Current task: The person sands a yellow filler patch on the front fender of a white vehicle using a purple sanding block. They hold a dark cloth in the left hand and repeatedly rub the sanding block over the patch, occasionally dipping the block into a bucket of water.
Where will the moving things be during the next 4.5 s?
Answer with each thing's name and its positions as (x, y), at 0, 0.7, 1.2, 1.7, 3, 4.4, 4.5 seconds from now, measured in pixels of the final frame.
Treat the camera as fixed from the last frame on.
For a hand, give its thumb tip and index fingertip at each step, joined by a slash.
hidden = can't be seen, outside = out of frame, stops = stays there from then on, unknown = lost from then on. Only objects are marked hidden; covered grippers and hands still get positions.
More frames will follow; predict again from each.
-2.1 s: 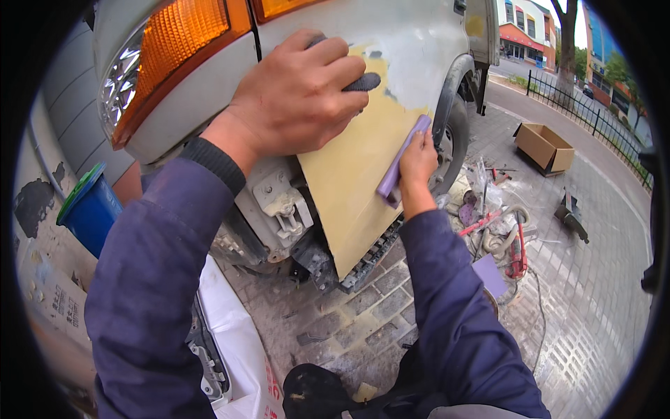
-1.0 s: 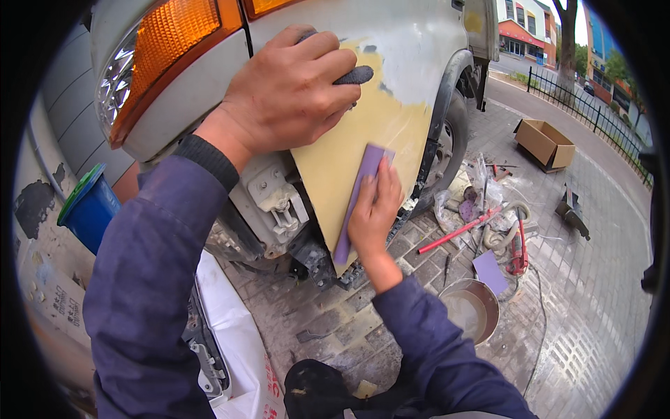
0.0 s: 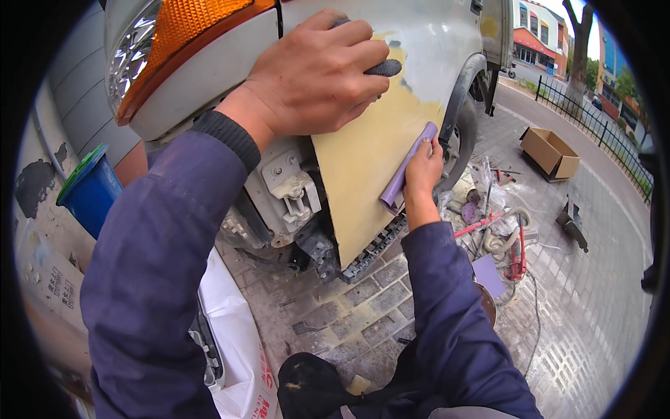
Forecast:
purple sanding block: (408, 167) (370, 204) (397, 191) (403, 191) (411, 167) (391, 121) (391, 126)
right hand: (416, 146)/(421, 143) (381, 177)/(399, 157) (401, 171)/(413, 159) (409, 172)/(417, 165) (410, 146)/(418, 138) (404, 107)/(416, 96) (406, 114)/(418, 101)

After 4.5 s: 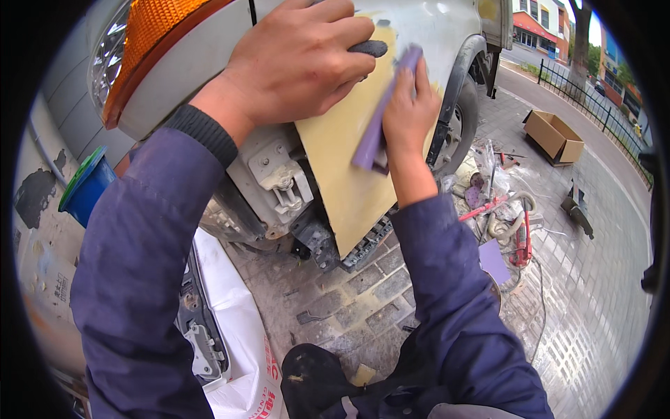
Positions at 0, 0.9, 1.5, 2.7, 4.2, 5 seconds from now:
purple sanding block: (386, 109) (389, 149) (346, 185) (393, 171) (353, 203) (382, 193)
right hand: (401, 96)/(414, 82) (401, 125)/(412, 113) (352, 165)/(374, 140) (394, 151)/(408, 137) (383, 166)/(397, 151) (391, 178)/(402, 171)

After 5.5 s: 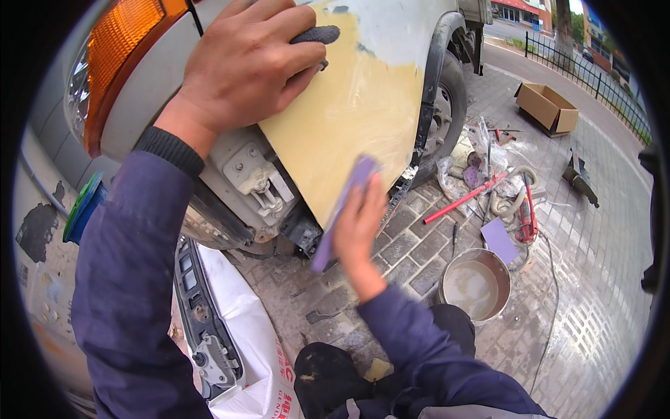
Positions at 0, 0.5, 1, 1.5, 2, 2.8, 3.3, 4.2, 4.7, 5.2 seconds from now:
purple sanding block: (344, 214) (330, 224) (331, 225) (345, 225) (358, 218) (340, 240) (340, 244) (341, 245) (334, 255) (339, 247)
dark gray cloth: (315, 36) (314, 36) (314, 36) (314, 35) (311, 35) (307, 35) (308, 35) (325, 47) (324, 54) (338, 31)
left hand: (307, 65)/(304, 60) (313, 60)/(308, 55) (313, 63)/(309, 58) (310, 63)/(307, 57) (306, 59)/(306, 53) (310, 53)/(320, 43) (299, 59)/(300, 54) (311, 59)/(301, 58) (312, 55)/(297, 56) (314, 53)/(303, 56)
right hand: (356, 188)/(374, 175) (345, 193)/(364, 174) (347, 191)/(368, 171) (356, 196)/(375, 181) (374, 191)/(381, 185) (364, 205)/(377, 194) (364, 205)/(375, 195) (361, 216)/(371, 208) (357, 222)/(373, 211) (366, 214)/(378, 204)

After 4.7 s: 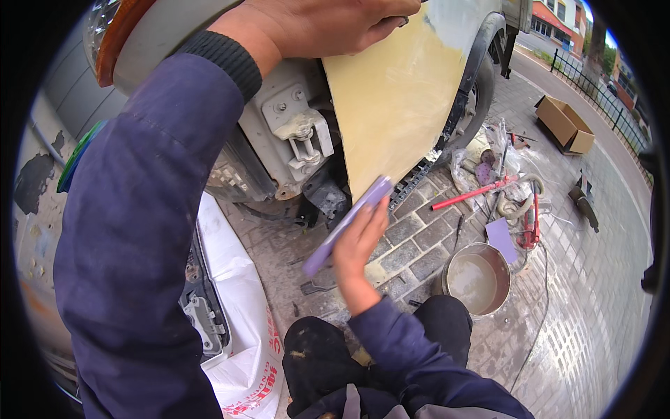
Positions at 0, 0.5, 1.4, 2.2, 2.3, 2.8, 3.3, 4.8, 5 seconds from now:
purple sanding block: (348, 225) (355, 218) (356, 214) (360, 209) (358, 210) (373, 204) (385, 197) (343, 234) (361, 215)
dark gray cloth: (407, 13) outside hidden hidden hidden hidden hidden (404, 22) (398, 22)
right hand: (378, 195)/(393, 186) (389, 188)/(400, 180) (385, 183)/(400, 175) (387, 181)/(400, 172) (385, 182)/(400, 172) (394, 181)/(407, 173) (404, 178)/(411, 171) (377, 202)/(377, 201) (374, 202)/(374, 202)

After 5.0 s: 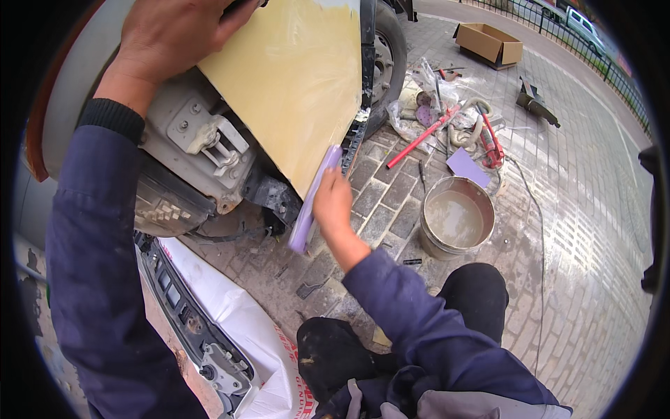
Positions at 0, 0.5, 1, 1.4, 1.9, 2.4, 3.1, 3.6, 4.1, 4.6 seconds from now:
purple sanding block: (315, 199) (302, 236) (317, 201) (311, 148) (325, 109) (294, 148) (326, 122) (304, 156) (304, 175) (324, 159)
dark gray cloth: (255, 3) (253, 4) (253, 3) outside outside stops
left hand: (249, 1)/outside outside outside (262, 5)/(242, 2) (253, 3)/(238, 6) stops
right hand: (321, 182)/(323, 182) (322, 188)/(323, 187) (327, 173)/(324, 177) (310, 119)/(322, 108) (327, 80)/(332, 73) (305, 98)/(320, 83) (328, 92)/(331, 87) (315, 116)/(326, 102) (319, 127)/(334, 112) (331, 126)/(338, 116)

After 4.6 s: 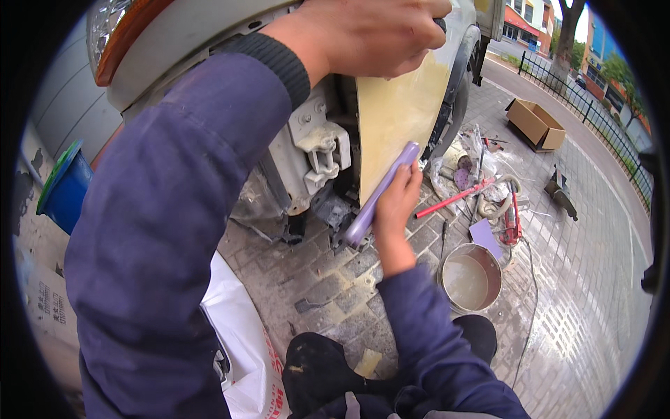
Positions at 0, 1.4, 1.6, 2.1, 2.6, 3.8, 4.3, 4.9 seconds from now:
purple sanding block: (382, 195) (360, 222) (382, 198) (382, 197) (361, 210) (417, 236) (523, 259) (533, 277)
dark gray cloth: (440, 25) (440, 23) (440, 24) (440, 24) (441, 24) (433, 47) (372, 215) (473, 264)
left hand: (417, 45)/(402, 41) (417, 40)/(402, 36) (417, 42)/(403, 37) (417, 40)/(401, 36) (420, 41)/(403, 37) (417, 77)/(418, 72) (374, 241)/(373, 234) (473, 267)/(472, 261)
right hand: (401, 168)/(406, 161) (388, 187)/(400, 175) (395, 181)/(405, 170) (396, 177)/(404, 169) (394, 174)/(402, 164) (442, 211)/(445, 201) (547, 237)/(532, 230) (557, 249)/(545, 247)

